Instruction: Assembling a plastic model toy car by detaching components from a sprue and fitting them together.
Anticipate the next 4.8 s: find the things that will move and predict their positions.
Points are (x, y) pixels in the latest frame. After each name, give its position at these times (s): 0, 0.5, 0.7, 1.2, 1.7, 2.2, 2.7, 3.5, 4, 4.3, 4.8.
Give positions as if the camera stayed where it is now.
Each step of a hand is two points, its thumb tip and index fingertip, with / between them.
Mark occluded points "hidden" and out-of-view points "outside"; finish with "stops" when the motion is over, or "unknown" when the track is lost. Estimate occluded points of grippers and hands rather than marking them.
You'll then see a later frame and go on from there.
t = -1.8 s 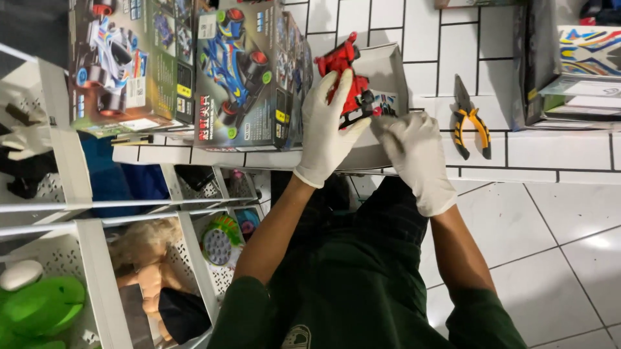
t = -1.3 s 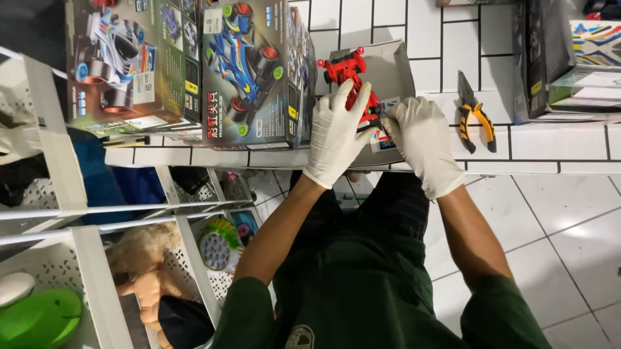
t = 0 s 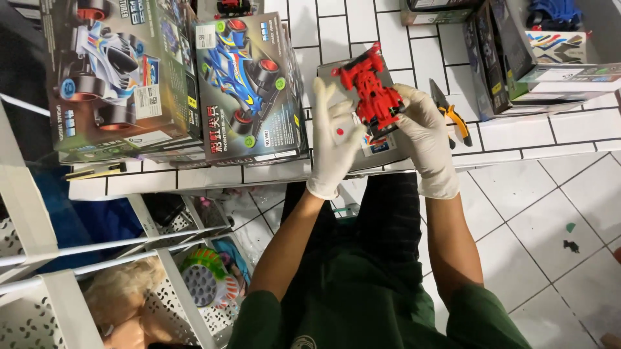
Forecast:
red toy car body shell: (372, 92) (363, 102) (348, 100) (353, 100) (343, 101) (341, 94) (327, 100) (349, 103) (354, 111) stops
black toy car chassis: (376, 107) (366, 116) (357, 114) (363, 115) (350, 112) (344, 104) (330, 110) (348, 111) stops
small red roller: (335, 72) (325, 88) (310, 88) (311, 94) (303, 101) (313, 95) (294, 104) (323, 88) (333, 90) (339, 91) (350, 93)
small red roller: (376, 47) (362, 63) (342, 59) (340, 59) (327, 63) (338, 58) (321, 66) (357, 65) (363, 85) hidden hidden
small red roller: hidden hidden hidden hidden hidden (388, 128) (388, 113) hidden hidden hidden hidden
left hand: (365, 125)/(327, 82) (368, 104)/(350, 92) (359, 99)/(340, 90) (371, 105)/(343, 92) (361, 105)/(331, 93) (363, 102)/(336, 89) (347, 101)/(322, 88) (353, 113)/(335, 96) (354, 126)/(345, 107) (357, 126)/(347, 106) (354, 124)/(350, 117)
right hand: (387, 110)/(394, 84) (380, 121)/(393, 98) (385, 124)/(400, 109) (384, 125)/(395, 123) (391, 127)/(397, 127) (368, 116)/(369, 110) (392, 114)/(394, 110) (358, 126)/(365, 98) (368, 80)/(368, 90) (374, 84)/(375, 83) (375, 96)/(375, 92)

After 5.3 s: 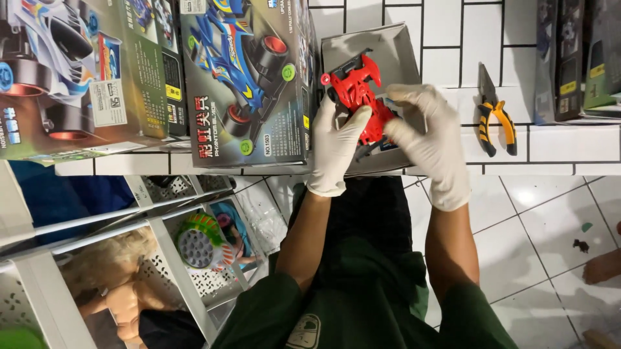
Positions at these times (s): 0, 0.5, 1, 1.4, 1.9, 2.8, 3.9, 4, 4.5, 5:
red toy car body shell: (361, 97) (385, 112) (400, 106) (420, 101) (420, 101) (420, 101) (420, 101) (420, 101) (420, 101) hidden
black toy car chassis: (353, 109) (355, 114) (345, 111) (354, 115) (369, 100) (366, 106) (364, 114) (365, 115) (365, 115) (376, 116)
small red roller: (325, 79) (331, 90) (318, 99) (328, 103) (353, 101) (398, 97) hidden hidden hidden hidden
left hand: (369, 105)/(352, 84) (362, 96)/(347, 74) (328, 99)/(322, 87) (338, 104)/(331, 87) (358, 111)/(363, 87) (373, 100)/(366, 69) (346, 109)/(347, 97) (354, 108)/(346, 89) (347, 98)/(341, 86) (363, 107)/(357, 90)
right hand: (375, 122)/(388, 93) (380, 137)/(392, 110) (396, 138)/(405, 118) (396, 118)/(401, 104) (376, 96)/(383, 104) (387, 106)/(403, 97) (366, 132)/(374, 118) (364, 131)/(375, 125) (379, 126)/(385, 120) (392, 92)/(398, 77)

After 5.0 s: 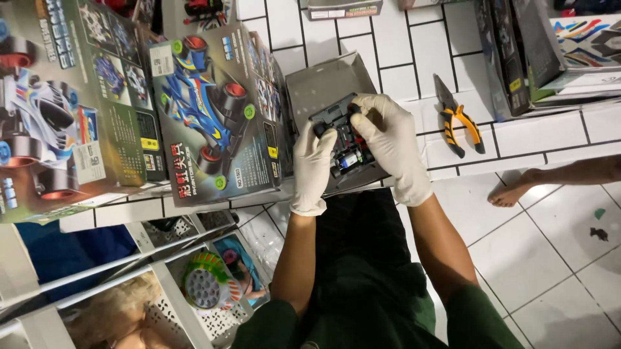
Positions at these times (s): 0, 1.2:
left hand: (332, 131)/(325, 117) (356, 113)/(331, 79)
right hand: (349, 115)/(352, 101) (362, 139)/(365, 120)

